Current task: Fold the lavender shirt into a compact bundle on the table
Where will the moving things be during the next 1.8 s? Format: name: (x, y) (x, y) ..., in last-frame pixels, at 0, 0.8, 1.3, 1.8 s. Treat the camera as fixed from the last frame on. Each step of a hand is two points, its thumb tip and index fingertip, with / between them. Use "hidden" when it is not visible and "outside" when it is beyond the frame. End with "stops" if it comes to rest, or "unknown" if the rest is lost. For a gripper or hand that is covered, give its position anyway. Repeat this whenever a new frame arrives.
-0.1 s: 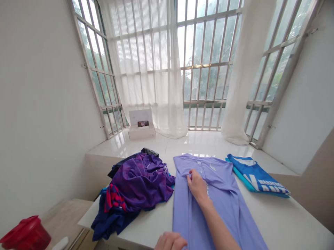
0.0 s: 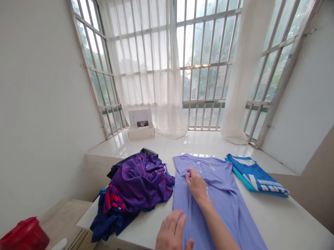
lavender shirt: (211, 203) (209, 213) (211, 225) (213, 222)
left hand: (190, 241)/(186, 219) outside/(191, 215) outside outside
right hand: (187, 174)/(186, 173) (201, 185)/(200, 180) outside outside

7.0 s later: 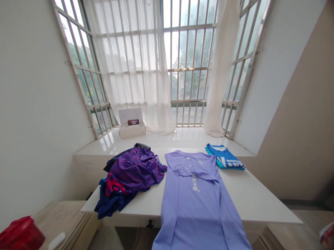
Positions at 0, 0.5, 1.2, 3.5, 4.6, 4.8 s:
lavender shirt: hidden (199, 201) (197, 191) (202, 189) (195, 187) (193, 185)

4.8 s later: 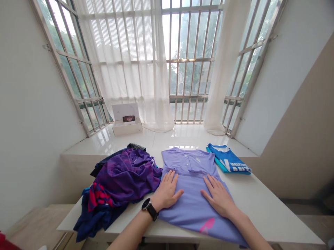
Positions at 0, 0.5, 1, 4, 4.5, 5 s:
lavender shirt: (193, 193) (193, 191) (192, 186) hidden hidden (201, 201)
right hand: (203, 191)/(204, 178) (203, 201)/(205, 185) (203, 201)/(206, 186) unknown

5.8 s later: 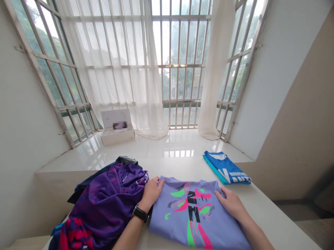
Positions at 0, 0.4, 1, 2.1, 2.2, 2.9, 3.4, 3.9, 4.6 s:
lavender shirt: (194, 211) (192, 206) (191, 204) (179, 178) stops
left hand: (162, 180)/(161, 185) (163, 182)/(163, 175) (184, 240)/(174, 223) (182, 202)/(180, 187) (182, 205)/(181, 188) (181, 221)/(179, 210) (168, 209)/(172, 200) (167, 189)/(170, 189) (180, 218)/(178, 212)
right hand: (215, 190)/(218, 196) (219, 192)/(219, 188) unknown

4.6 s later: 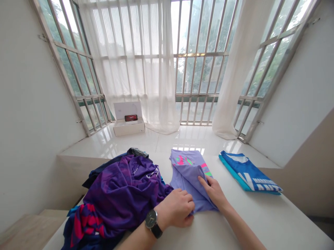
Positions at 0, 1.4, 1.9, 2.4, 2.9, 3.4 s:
lavender shirt: (192, 177) (193, 176) (191, 177) (191, 177) (190, 176) (193, 187)
left hand: (193, 220)/(190, 212) (181, 187)/(182, 183) (189, 193)/(190, 180) (196, 202)/(190, 185) (196, 203)/(190, 185) (200, 225)/(194, 199)
right hand: (198, 176)/(203, 185) (189, 192)/(185, 189) (192, 194)/(193, 206) (192, 193)/(191, 180) (192, 193)/(191, 179) (196, 208)/(194, 191)

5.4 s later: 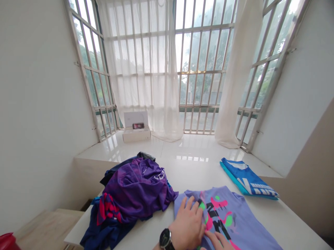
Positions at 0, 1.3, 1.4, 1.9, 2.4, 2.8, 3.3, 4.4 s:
lavender shirt: (222, 219) (212, 200) (211, 197) (209, 199) (197, 188) (197, 188) (194, 187) (194, 186)
left hand: (210, 227)/(206, 211) (204, 193)/(199, 183) (201, 189)/(197, 179) (225, 223)/(217, 200) (201, 221)/(204, 198) (200, 224)/(201, 213) (205, 216)/(198, 212) (199, 200)/(196, 207)

